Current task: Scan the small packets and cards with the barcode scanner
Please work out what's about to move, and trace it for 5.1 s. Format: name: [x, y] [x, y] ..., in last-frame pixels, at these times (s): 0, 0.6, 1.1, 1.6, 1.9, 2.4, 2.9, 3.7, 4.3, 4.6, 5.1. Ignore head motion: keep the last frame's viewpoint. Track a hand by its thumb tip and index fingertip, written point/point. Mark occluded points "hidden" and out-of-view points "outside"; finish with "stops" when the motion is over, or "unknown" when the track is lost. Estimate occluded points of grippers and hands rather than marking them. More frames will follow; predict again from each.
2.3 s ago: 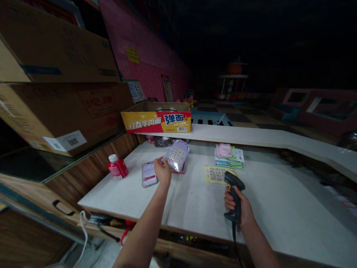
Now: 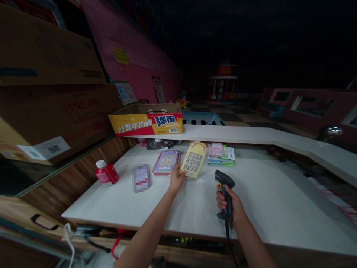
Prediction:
black barcode scanner: [226, 192] [208, 199] [208, 197] [228, 192] [231, 192] [231, 191] [232, 192] [233, 190] stops
yellow card pack: [194, 160] [180, 161] [180, 161] [183, 162] [184, 161] [166, 161] stops
pink packet: [218, 149] [218, 149] [218, 149] [218, 149] [218, 149] [218, 149] [218, 149] [218, 149] [217, 146] [217, 146] [204, 155]
left hand: [188, 171]/[183, 169] [178, 173]/[174, 173] [178, 173]/[174, 173] [180, 173]/[176, 173] [179, 171]/[175, 171] [157, 166]/[154, 165] [169, 174]/[169, 168] [179, 168]/[180, 163] [217, 151]/[209, 149] [220, 152]/[210, 149] [203, 158]/[198, 158]
right hand: [224, 186]/[219, 188] [201, 191]/[202, 196] [200, 191]/[203, 196] [225, 184]/[222, 188] [229, 185]/[225, 187] [229, 185]/[225, 187] [230, 185]/[226, 187] [231, 183]/[228, 185] [235, 179]/[230, 182] stops

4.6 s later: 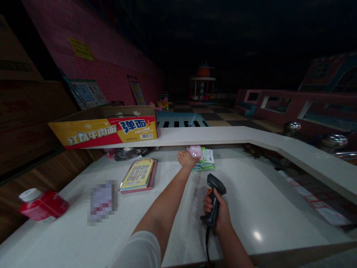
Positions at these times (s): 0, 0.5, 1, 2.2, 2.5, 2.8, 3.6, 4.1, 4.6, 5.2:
black barcode scanner: [214, 198] [214, 201] [199, 209] [211, 199] [211, 200] [211, 200] [212, 197] [212, 196] [212, 196] [205, 203]
pink packet: [195, 152] [180, 165] [167, 176] [169, 176] [169, 176] [167, 174] [163, 169] stops
green packet: hidden [198, 157] [198, 157] [198, 157] [198, 157] [198, 157] [198, 157] [199, 153] [187, 163] [169, 177]
left hand: [199, 158]/[189, 155] [180, 168]/[175, 169] [166, 179]/[165, 178] [166, 180]/[164, 176] [170, 186]/[171, 181] [175, 187]/[173, 180] [187, 167]/[188, 165] [202, 159]/[192, 155] unknown
right hand: [213, 189]/[209, 192] [212, 191]/[209, 194] [191, 201]/[192, 204] [209, 192]/[204, 194] [209, 193]/[204, 196] [208, 192]/[204, 196] [210, 188]/[205, 192] [211, 185]/[206, 191] [211, 186]/[206, 190] [199, 194]/[198, 199]

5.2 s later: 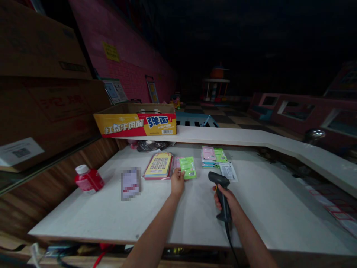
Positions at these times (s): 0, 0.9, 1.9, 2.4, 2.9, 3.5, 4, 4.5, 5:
black barcode scanner: [221, 194] [219, 198] [224, 190] [224, 190] [224, 190] [229, 188] [245, 189] [239, 188] [230, 190]
green packet: [187, 167] [188, 168] [184, 160] [184, 160] [180, 161] stops
white packet: [228, 172] [228, 172] [228, 172] [228, 172] [228, 172] [233, 175] [237, 178] [214, 177] [202, 176]
left hand: [186, 170]/[184, 171] [187, 171]/[184, 171] [182, 162]/[180, 162] [186, 170]/[187, 166] [191, 173]/[187, 166] [195, 176]/[196, 172] [228, 185]/[230, 175] [206, 185]/[209, 179] [199, 180]/[192, 175]
right hand: [217, 185]/[214, 190] [212, 189]/[212, 194] [223, 181]/[217, 185] [222, 181]/[217, 185] [222, 181]/[218, 185] [229, 180]/[224, 183] [250, 184]/[244, 183] [242, 181]/[236, 182] [227, 180]/[224, 184]

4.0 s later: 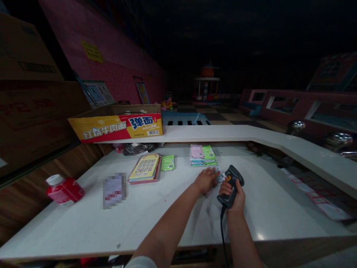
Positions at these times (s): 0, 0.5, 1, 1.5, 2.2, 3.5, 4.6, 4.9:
black barcode scanner: [231, 185] [225, 186] [216, 188] [210, 189] [206, 198] [211, 187] [212, 187] [214, 185]
white packet: [219, 176] [197, 177] [186, 177] [174, 171] [176, 174] [168, 170] [168, 171] [165, 173]
left hand: [216, 183]/[218, 173] [194, 185]/[197, 178] [187, 181]/[181, 176] [175, 172]/[175, 171] [174, 172]/[175, 171] [168, 173]/[167, 175] [178, 182]/[176, 173] [183, 173]/[184, 167]
right hand: [235, 180]/[230, 179] [228, 178]/[222, 180] [213, 179]/[210, 183] [203, 181]/[204, 185] [197, 202]/[204, 203] [209, 178]/[206, 182] [210, 179]/[207, 181] [212, 177]/[209, 180]

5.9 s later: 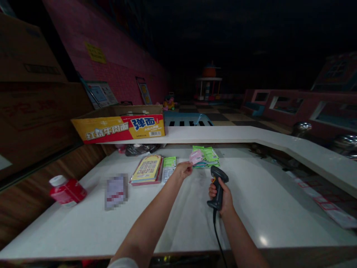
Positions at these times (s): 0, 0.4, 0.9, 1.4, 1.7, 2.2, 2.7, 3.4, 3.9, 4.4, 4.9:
black barcode scanner: [218, 187] [215, 189] [211, 200] [212, 199] [213, 189] [217, 189] [217, 190] [217, 189] [221, 186] stops
pink packet: [196, 158] [184, 167] [182, 167] [183, 167] [184, 168] [175, 171] [167, 175] [169, 171] [167, 173] stops
green packet: hidden [198, 153] [198, 153] [198, 153] [198, 153] [198, 153] [198, 153] [198, 153] [198, 153] [198, 152] [186, 170]
left hand: [194, 162]/[190, 162] [182, 176]/[181, 175] [181, 176]/[180, 174] [182, 176]/[180, 175] [182, 177]/[181, 175] [172, 175]/[170, 178] [169, 185]/[165, 181] [179, 187]/[177, 176] [194, 167]/[194, 161] [195, 155]/[191, 155] [186, 173]/[183, 175]
right hand: [217, 178]/[214, 181] [212, 181]/[209, 184] [201, 196]/[206, 201] [203, 191]/[206, 196] [210, 179]/[208, 185] [215, 180]/[212, 184] [216, 181]/[212, 185] [215, 180]/[212, 184] [221, 177]/[217, 180] stops

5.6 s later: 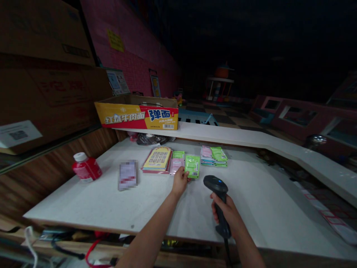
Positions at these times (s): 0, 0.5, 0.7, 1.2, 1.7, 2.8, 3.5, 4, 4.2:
black barcode scanner: [219, 201] [220, 201] [222, 190] [224, 187] [224, 186] [224, 187] [232, 184] stops
green packet: [192, 166] [192, 166] [193, 167] [186, 162] [179, 155] stops
left hand: [191, 170]/[188, 172] [190, 171]/[188, 172] [191, 171]/[188, 173] [187, 168]/[184, 167] [179, 156]/[177, 157] [190, 166]/[185, 159] [223, 153]/[212, 149] [213, 155]/[209, 153] [212, 153]/[212, 154]
right hand: [212, 192]/[212, 197] [214, 191]/[213, 197] [218, 180]/[215, 185] [223, 179]/[219, 182] [223, 177]/[218, 181] [223, 177]/[219, 180] [234, 175]/[229, 178] stops

